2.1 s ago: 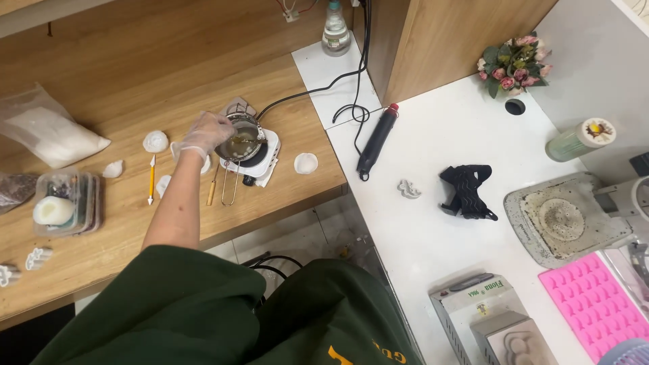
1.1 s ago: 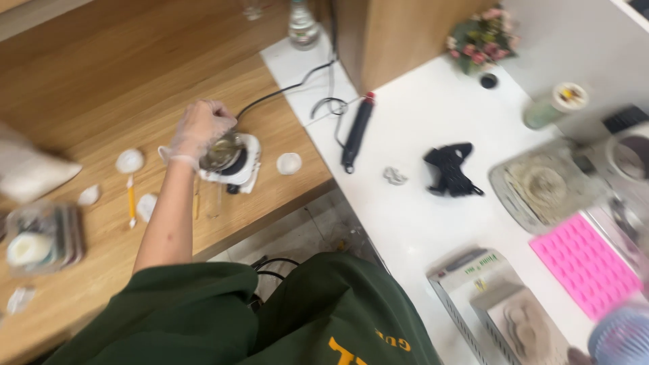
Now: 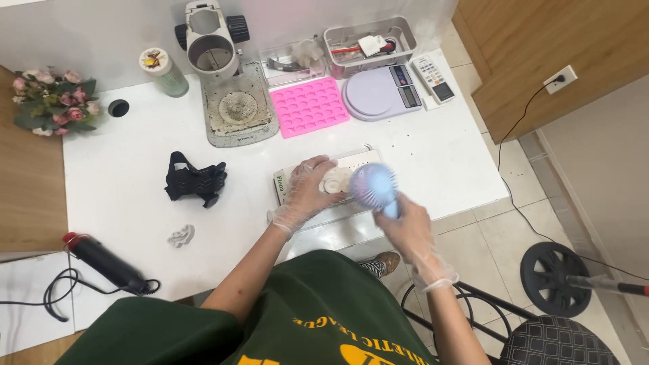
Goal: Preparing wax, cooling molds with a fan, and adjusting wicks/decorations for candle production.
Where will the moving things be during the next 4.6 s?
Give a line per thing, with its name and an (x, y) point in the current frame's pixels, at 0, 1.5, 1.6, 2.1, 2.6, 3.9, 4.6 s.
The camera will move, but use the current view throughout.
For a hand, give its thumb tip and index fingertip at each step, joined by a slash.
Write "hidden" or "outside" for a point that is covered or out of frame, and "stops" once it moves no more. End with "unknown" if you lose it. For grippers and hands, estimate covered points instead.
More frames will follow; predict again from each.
light blue handheld fan: (376, 190) (374, 175) (356, 190) (371, 176) (390, 168) (389, 172) (382, 177)
right hand: (377, 216)/(383, 200) (371, 205)/(377, 190) (361, 215)/(368, 200) (369, 204)/(376, 188) (380, 195)/(387, 185) (380, 200)/(391, 184) (377, 206)/(386, 190)

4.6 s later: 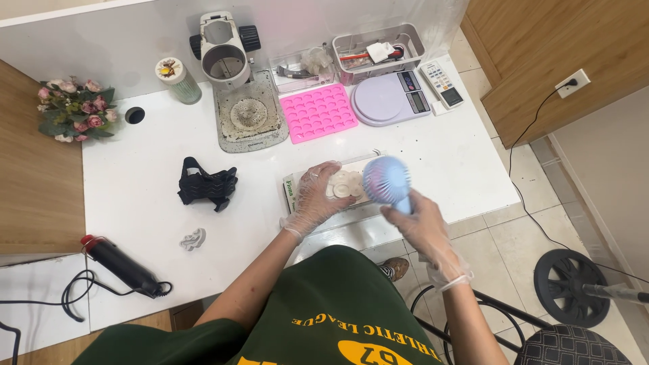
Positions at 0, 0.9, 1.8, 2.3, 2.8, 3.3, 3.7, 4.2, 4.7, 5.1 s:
light blue handheld fan: (388, 184) (379, 191) (381, 186) (371, 193) (381, 185) (387, 179) (361, 193) (367, 183) (364, 182) (355, 188)
left hand: (355, 203)/(339, 167) (354, 202)/(338, 167) (354, 203)/(339, 168) (354, 203)/(339, 168) (356, 204)/(339, 167) (332, 206)/(323, 173) (352, 207)/(334, 176) (351, 207)/(331, 177) stops
right hand: (383, 211)/(392, 196) (379, 218)/(386, 197) (375, 214)/(384, 199) (370, 222)/(379, 199) (374, 213)/(384, 195) (379, 206)/(390, 198) (363, 219)/(371, 198) (368, 209)/(378, 190) (363, 207)/(372, 196) (357, 213)/(366, 197)

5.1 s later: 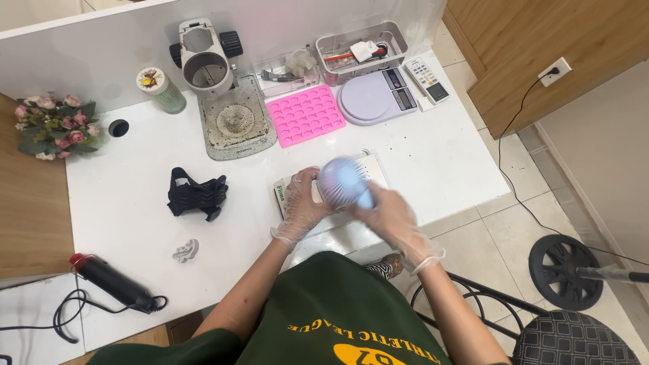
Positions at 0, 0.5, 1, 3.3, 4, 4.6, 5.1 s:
light blue handheld fan: (345, 185) (364, 166) (354, 187) (384, 152) (373, 205) (296, 190) (286, 163)
right hand: (349, 209)/(357, 192) (359, 193)/(370, 182) (361, 210)/(366, 194) (389, 186)/(390, 167) (377, 226)/(387, 212) (382, 167)/(373, 161) (380, 149)/(359, 149)

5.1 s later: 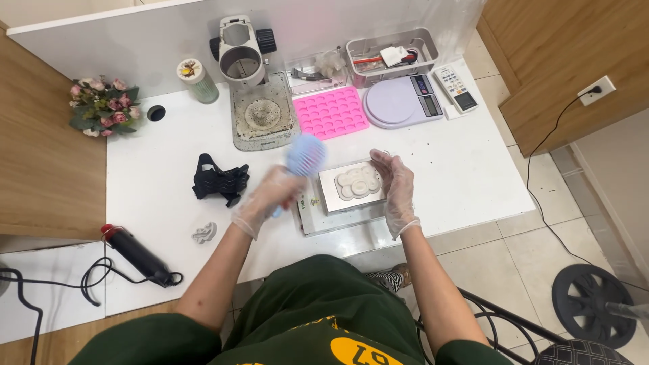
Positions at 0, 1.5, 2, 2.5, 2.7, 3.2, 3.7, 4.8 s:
light blue handheld fan: (302, 160) (287, 159) (303, 169) (297, 162) (336, 185) (348, 181) (321, 167) (343, 195)
left hand: (306, 186)/(303, 190) (294, 179)/(290, 183) (305, 190)/(303, 194) (306, 189)/(306, 193) (326, 202)/(324, 196) (342, 195)/(334, 195) (329, 193)/(327, 190) (332, 212)/(331, 201)
right hand: (398, 155)/(377, 154) (384, 158)/(367, 158) (386, 159)/(368, 160) (388, 160)/(370, 160) (388, 159)/(370, 161) (387, 160)/(368, 162) (388, 160)/(369, 160) (382, 162)/(370, 160)

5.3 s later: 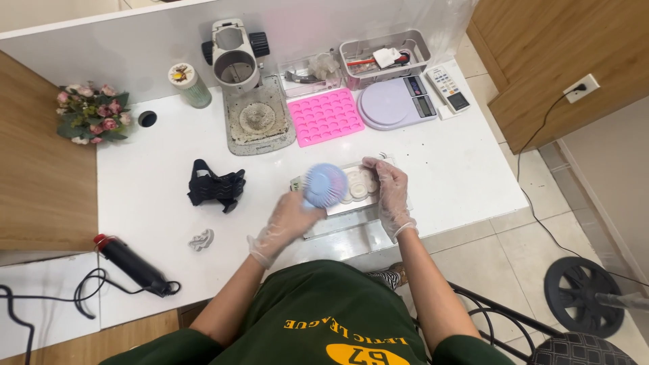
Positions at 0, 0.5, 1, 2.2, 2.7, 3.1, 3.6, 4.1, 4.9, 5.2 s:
light blue handheld fan: (323, 188) (345, 183) (336, 200) (331, 190) (329, 181) (256, 213) (258, 225) (264, 225) stops
pink silicone mold tray: (326, 117) (326, 117) (326, 117) (326, 117) (326, 117) (326, 117) (326, 117) (325, 118) (263, 223) outside
left hand: (322, 210)/(316, 205) (339, 205)/(331, 196) (330, 218)/(324, 206) (326, 206)/(324, 201) (325, 202)/(318, 193) (260, 229)/(256, 235) (264, 235)/(249, 238) (282, 249)/(262, 254) (254, 272)/(284, 228) outside/(220, 345)
right hand: (377, 164)/(365, 163) (375, 164)/(362, 164) (375, 164)/(363, 164) (375, 165)/(363, 164) (376, 162)/(363, 162) (384, 154)/(372, 155) (353, 152)/(346, 140) (329, 138)/(332, 136) (310, 204)/(297, 207) (322, 333)/(288, 349)

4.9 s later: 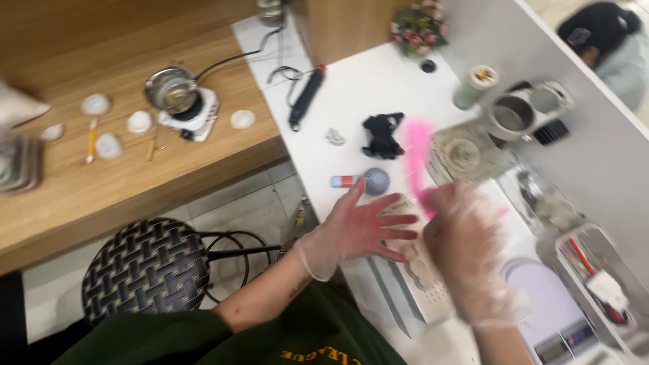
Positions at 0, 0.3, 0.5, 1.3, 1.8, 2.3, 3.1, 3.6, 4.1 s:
pink silicone mold tray: (422, 167) (282, 176) (221, 166) (362, 188) (408, 235) (460, 293) (449, 291) (442, 293) (432, 274)
white flower-cluster mold: (418, 271) (418, 271) (419, 274) (427, 290) outside outside outside outside hidden
left hand: (360, 180)/(399, 199) (304, 215)/(310, 164) (260, 202)/(259, 155) (354, 223)/(373, 187) (390, 262)/(408, 232) (453, 254)/(467, 268) (435, 244)/(432, 239) (436, 263)/(434, 253) (353, 198)/(356, 201)
right hand: (434, 214)/(429, 202) (324, 244)/(311, 217) (332, 235)/(345, 197) (409, 300)/(454, 282) outside (488, 322)/(491, 312) (493, 339)/(485, 337) (481, 326)/(464, 339) (462, 266)/(469, 270)

